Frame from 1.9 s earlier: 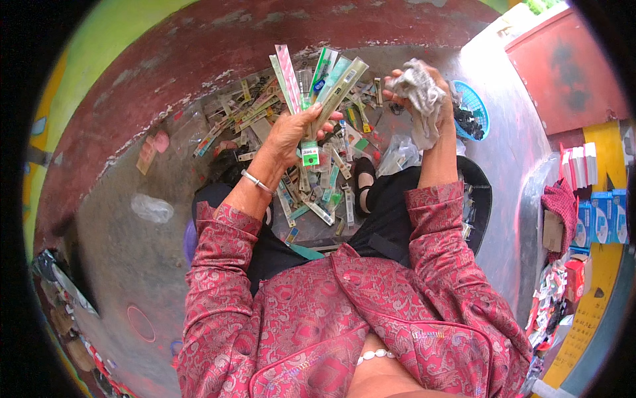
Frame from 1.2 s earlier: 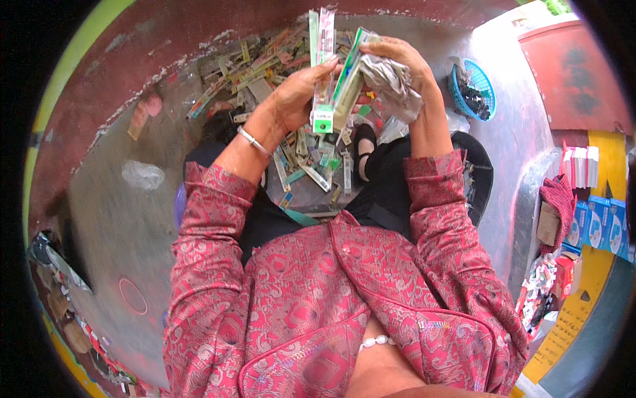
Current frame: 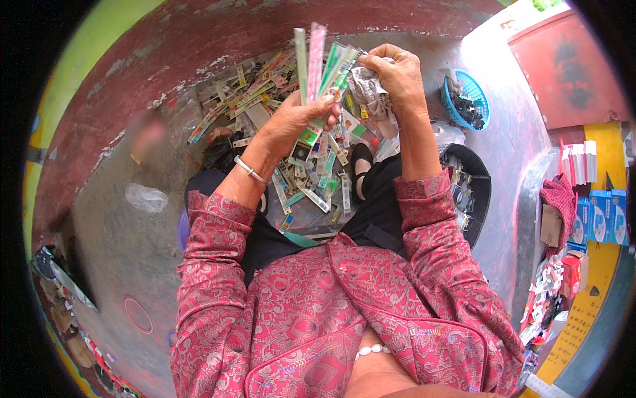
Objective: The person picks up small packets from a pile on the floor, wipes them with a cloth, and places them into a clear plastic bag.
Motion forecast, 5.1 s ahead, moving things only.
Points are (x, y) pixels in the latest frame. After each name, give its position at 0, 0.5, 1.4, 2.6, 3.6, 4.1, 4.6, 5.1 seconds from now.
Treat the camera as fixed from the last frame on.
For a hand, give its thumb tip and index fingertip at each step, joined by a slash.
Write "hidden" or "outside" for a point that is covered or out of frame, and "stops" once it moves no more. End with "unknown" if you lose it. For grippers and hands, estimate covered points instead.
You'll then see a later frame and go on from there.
bunch of long narrow packets: (318, 90) (317, 93) (331, 105) (320, 87) (319, 96) (322, 97) (332, 99) (329, 93)
grey-white wiping cloth: (371, 95) (347, 78) (417, 79) (380, 61) (378, 71) (369, 81) (389, 97) (377, 103)
left hand: (332, 94)/(337, 100) (331, 109)/(334, 109) (331, 123)/(342, 124) (316, 95)/(322, 100) (325, 103)/(338, 103) (330, 112)/(341, 114) (340, 123)/(339, 111) (330, 101)/(337, 104)
right hand: (363, 60)/(363, 62) (351, 50)/(357, 48) (415, 33)/(411, 32) (396, 35)/(402, 38) (394, 34)/(398, 38) (372, 38)/(380, 47) (372, 53)/(362, 47) (361, 61)/(354, 59)

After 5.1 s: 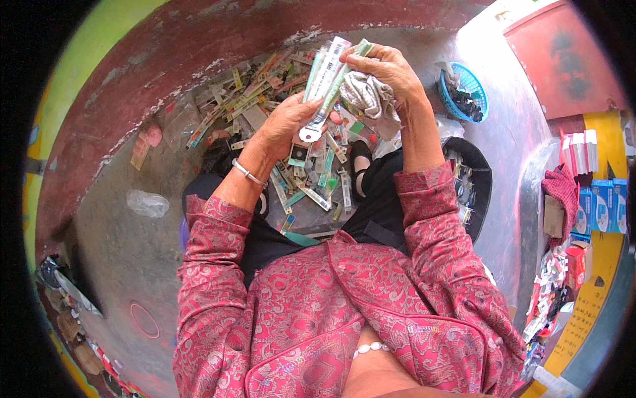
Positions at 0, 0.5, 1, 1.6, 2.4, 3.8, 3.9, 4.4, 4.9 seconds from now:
bunch of long narrow packets: (323, 92) (318, 90) (317, 86) (322, 114) (323, 116) (261, 75) (266, 94) (286, 135) (281, 119)
grey-white wiping cloth: (371, 99) (364, 74) (388, 92) (366, 98) (341, 74) (340, 99) (340, 102) hidden hidden
left hand: (324, 99)/(332, 103) (322, 103)/(328, 107) (317, 105)/(330, 110) (327, 103)/(344, 105) (328, 122)/(342, 124) (272, 71)/(290, 72) (250, 66)/(265, 62) (295, 105)/(303, 118) (278, 87)/(303, 114)
right hand: (352, 58)/(346, 56) (376, 34)/(381, 38) (373, 43)/(357, 49) (341, 59)/(339, 66) (341, 43)/(349, 45) (282, 111)/(289, 109) (327, 71)/(321, 72) (304, 107)/(299, 95) (307, 98)/(313, 91)

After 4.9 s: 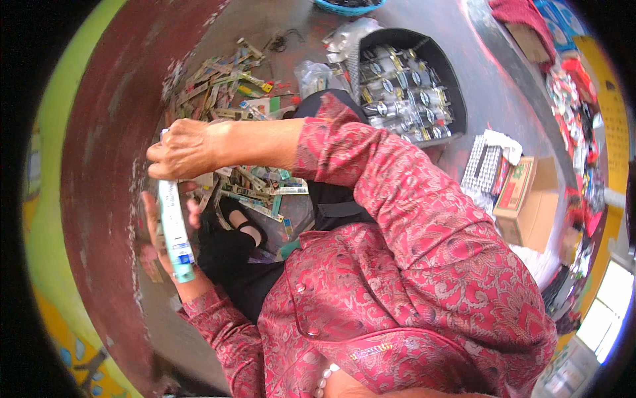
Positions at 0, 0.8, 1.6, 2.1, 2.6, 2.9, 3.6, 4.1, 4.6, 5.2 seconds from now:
bunch of long narrow packets: (172, 209) (127, 183) (150, 188) (123, 236) (131, 194) (171, 147) (144, 143) (128, 141) (351, 87) (331, 77)
grey-white wiping cloth: hidden (206, 200) (215, 44) (212, 136) hidden hidden hidden hidden hidden hidden
left hand: (147, 195)/(184, 183) (135, 174)/(152, 175) (158, 184)/(179, 176) (112, 217)/(115, 209) (129, 176)/(137, 168) (161, 137)/(175, 134) (102, 168)/(112, 157) (127, 118)/(142, 104) (184, 115)/(196, 108) (197, 133)/(206, 127)
right hand: (172, 173)/(170, 164) (167, 206)/(179, 186) (189, 22)/(195, 31) (203, 127)/(204, 125) (128, 125)/(140, 146) (101, 113)/(106, 122) (115, 192)/(123, 180) (153, 133)/(145, 140) (347, 90)/(349, 98) (321, 78)/(322, 80)

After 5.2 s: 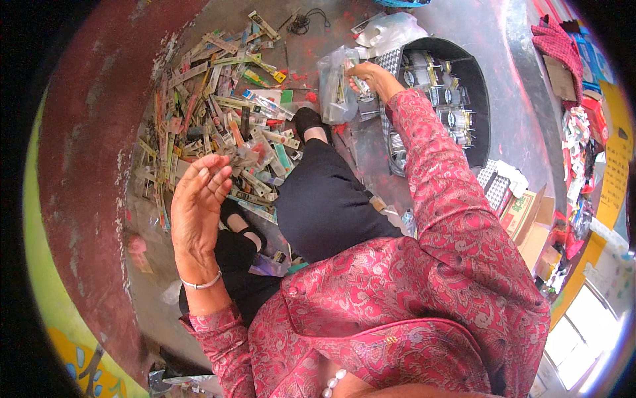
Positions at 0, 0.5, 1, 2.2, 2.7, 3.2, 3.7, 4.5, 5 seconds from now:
bunch of long narrow packets: (358, 78) (350, 80) (342, 90) (332, 154) stops
grey-white wiping cloth: hidden hidden hidden hidden hidden (205, 147) (185, 149) (189, 134) (211, 114)
purple plastic basin: (214, 335) (214, 335) (214, 335) (214, 335) (214, 335) (240, 296) (235, 299) (237, 296) (233, 303)
left hand: (203, 171)/(213, 157) (220, 165)/(231, 157) (229, 167)/(239, 161) (145, 342)/(139, 328) (262, 334)/(261, 329) (280, 284)/(284, 275) (276, 282)/(274, 276) (265, 302)/(268, 298) (266, 315)/(270, 309)
right hand: (345, 75)/(346, 77) (338, 79)/(341, 78) (342, 84)/(353, 82) (348, 115)/(349, 109) (248, 156)/(240, 156) (196, 142)/(202, 138) (174, 132)/(175, 136) (177, 124)/(182, 129) (209, 102)/(211, 105)

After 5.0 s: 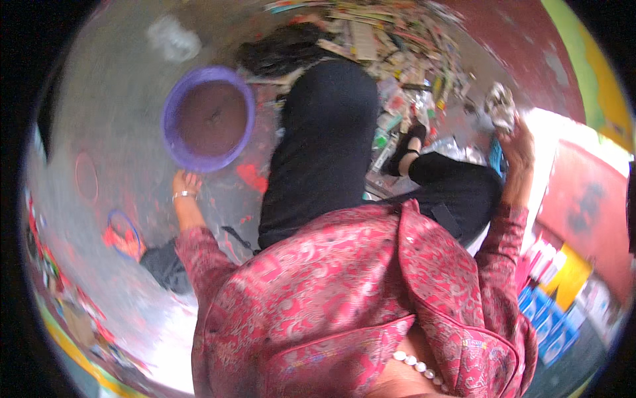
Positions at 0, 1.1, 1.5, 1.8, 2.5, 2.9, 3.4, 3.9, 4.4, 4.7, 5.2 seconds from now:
grey-white wiping cloth: (500, 106) (515, 90) (452, 65) (461, 80) (419, 26) (219, 82) (225, 123) (192, 137) (197, 129) (203, 127) (211, 125)
left hand: (180, 168)/(183, 170) (149, 148)/(153, 141) (112, 106)/(123, 87) (177, 68)/(193, 53) (174, 96)/(184, 82) (126, 148)/(128, 134) (141, 180)/(145, 165) (172, 131)/(190, 120) (185, 125)/(191, 115) (187, 129)/(194, 118) (210, 143)/(193, 136)
right hand: (515, 114)/(505, 108) (531, 103)/(525, 91) (475, 69)/(467, 64) (475, 84)/(468, 78) (437, 12)/(424, 9) (218, 65)/(210, 61) (230, 118)/(225, 118) (166, 137)/(175, 140) (187, 118)/(196, 118) (185, 129)/(198, 122) (216, 105)/(212, 101)

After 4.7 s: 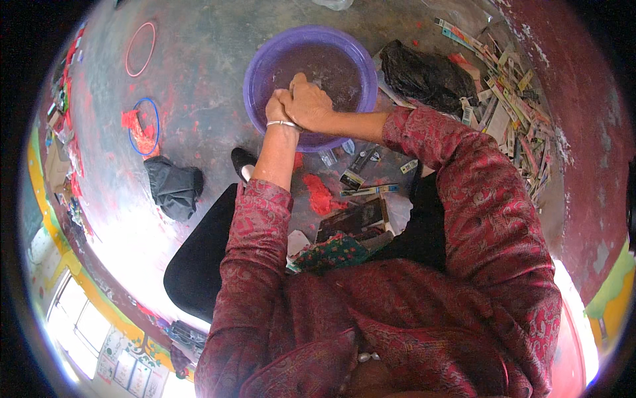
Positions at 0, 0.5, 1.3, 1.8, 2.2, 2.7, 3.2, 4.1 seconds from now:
grey-white wiping cloth: (304, 94) (311, 93) (309, 90) (276, 107) hidden hidden hidden (327, 95)
left hand: (287, 85)/(303, 79) (297, 109)/(283, 89) (278, 95)/(294, 88) (261, 92)/(283, 84) (280, 97)/(293, 89) (258, 85)/(271, 78) (269, 85)/(281, 80) (321, 112)/(310, 95)
right hand: (286, 86)/(303, 86) (331, 79)/(330, 71) (272, 107)/(280, 108) (272, 113)/(275, 95) (279, 95)/(282, 89) (263, 117)/(268, 104) (261, 90)/(268, 88) (321, 91)/(317, 90)

